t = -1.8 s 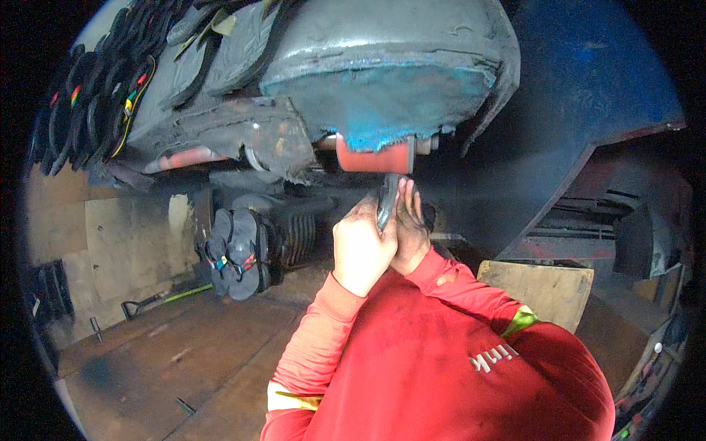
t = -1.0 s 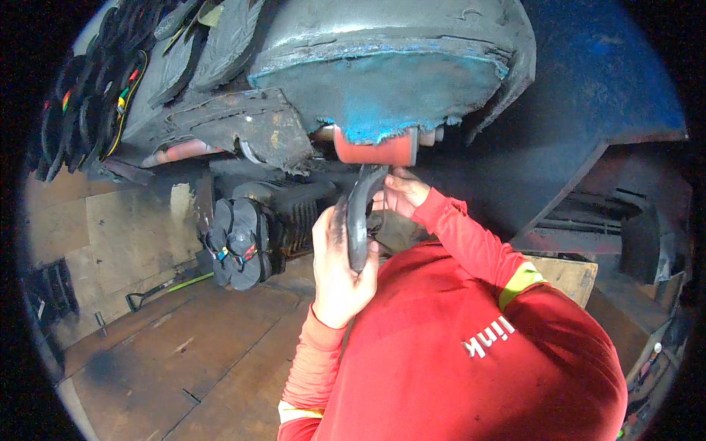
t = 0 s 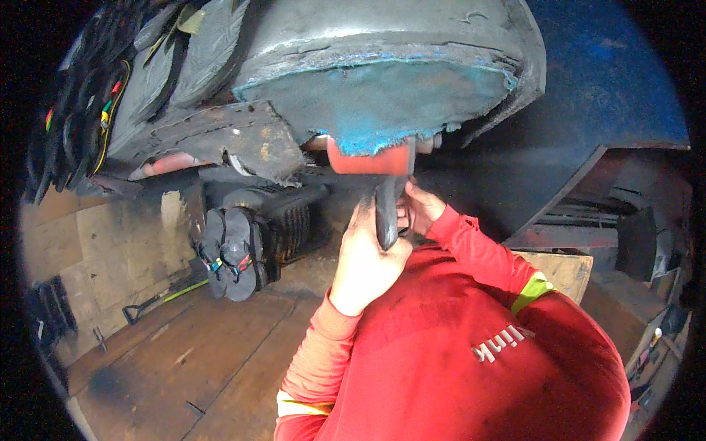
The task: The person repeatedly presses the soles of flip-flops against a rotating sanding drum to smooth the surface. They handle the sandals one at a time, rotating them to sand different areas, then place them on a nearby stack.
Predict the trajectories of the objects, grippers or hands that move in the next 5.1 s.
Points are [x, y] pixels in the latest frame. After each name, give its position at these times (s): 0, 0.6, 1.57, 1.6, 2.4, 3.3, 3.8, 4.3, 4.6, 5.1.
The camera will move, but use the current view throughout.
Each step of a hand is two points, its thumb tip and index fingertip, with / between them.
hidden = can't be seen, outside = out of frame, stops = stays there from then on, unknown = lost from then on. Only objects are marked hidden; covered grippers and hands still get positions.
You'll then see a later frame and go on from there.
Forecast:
black rubber flip-flop: [388, 201] [386, 202] [372, 216] [373, 211] [372, 249] [389, 226] [381, 207] [393, 197] [392, 200] [378, 200]
left hand: [403, 238]/[392, 193] [397, 239]/[393, 199] [381, 267]/[365, 210] [381, 262]/[367, 207] [371, 310]/[351, 274] [406, 189]/[406, 177] [393, 189]/[381, 182] [402, 178]/[393, 177] [401, 192]/[390, 176] [389, 192]/[382, 181]
right hand: [406, 184]/[383, 179] [404, 182]/[379, 189] [394, 184]/[383, 171] [394, 180]/[380, 173] [376, 252]/[408, 175] [393, 209]/[384, 169] [386, 246]/[373, 191] [399, 231]/[386, 186] [399, 235]/[388, 185] [374, 245]/[370, 189]

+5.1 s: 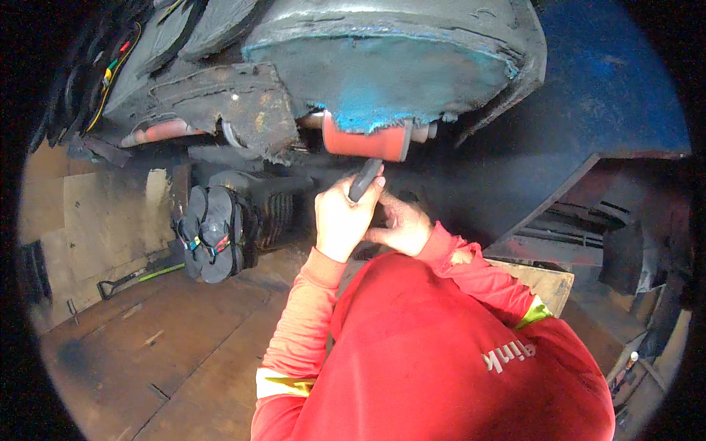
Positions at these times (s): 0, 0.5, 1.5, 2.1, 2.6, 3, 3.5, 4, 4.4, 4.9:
black rubber flip-flop: [366, 189] [383, 189] [373, 186] [382, 182] [386, 176] [378, 180] [358, 184] [376, 176] [371, 178] [359, 179]
left hand: [378, 180]/[372, 170] [394, 163]/[378, 170] [382, 177]/[360, 192] [390, 180]/[373, 184] [389, 185]/[370, 189] [380, 199]/[365, 187] [352, 208]/[342, 185] [374, 186]/[360, 186] [365, 188]/[353, 190] [353, 199]/[339, 196]
right hand: [357, 233]/[358, 177] [380, 210]/[374, 169] [366, 230]/[365, 192] [377, 217]/[374, 188] [380, 215]/[373, 189] [383, 215]/[369, 192] [389, 166]/[373, 165] [403, 174]/[384, 174] [395, 175]/[378, 175] [384, 170]/[364, 171]

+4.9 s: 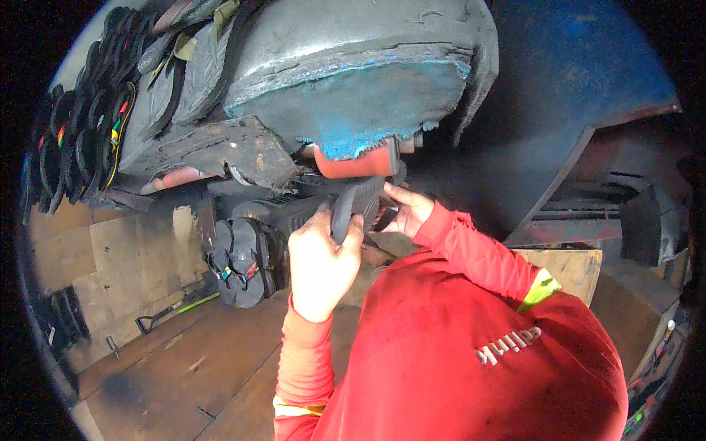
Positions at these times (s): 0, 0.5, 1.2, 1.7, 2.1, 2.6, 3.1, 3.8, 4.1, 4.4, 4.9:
black rubber flip-flop: [362, 196] [362, 219] [366, 239] [376, 232] [377, 250] [382, 256] [377, 239] [382, 218] [379, 213] [390, 228] [390, 226]
left hand: [354, 218]/[343, 217] [354, 245]/[343, 225] [351, 289]/[337, 262] [368, 287]/[352, 255] [366, 315]/[347, 284] [378, 322]/[363, 301] [386, 230]/[375, 199] [387, 214]/[371, 190] [383, 196]/[371, 200] [389, 190]/[378, 189] [390, 182]/[382, 191]
right hand: [386, 182]/[369, 185] [390, 186]/[367, 187] [393, 206]/[381, 190] [397, 200]/[385, 181] [391, 215]/[382, 182] [388, 239]/[401, 176] [381, 260]/[389, 174] [387, 257]/[390, 178] [383, 259]/[373, 198] [391, 248]/[378, 191] [388, 245]/[378, 180]

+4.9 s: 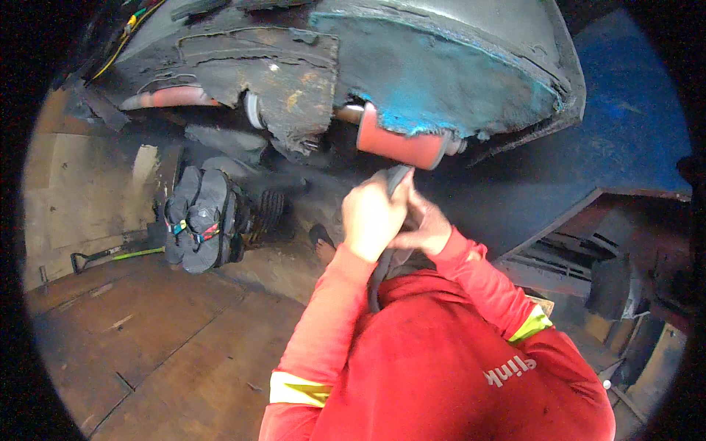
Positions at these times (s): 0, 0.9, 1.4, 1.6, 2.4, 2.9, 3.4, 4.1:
black rubber flip-flop: [390, 223] [385, 201] [398, 202] [393, 199] [388, 203] [386, 195] [397, 196] [393, 195]
left hand: [407, 178]/[391, 185] [402, 185]/[376, 188] [414, 184]/[395, 183] [407, 192]/[398, 179] [396, 209]/[391, 182] [411, 187]/[387, 185] [418, 189]/[401, 180] [415, 192]/[401, 178]
right hand: [385, 242]/[389, 173] [369, 258]/[369, 205] [390, 248]/[387, 198] [383, 251]/[385, 195] [390, 242]/[388, 197] [368, 246]/[375, 194] [387, 246]/[386, 199] [385, 239]/[387, 187]

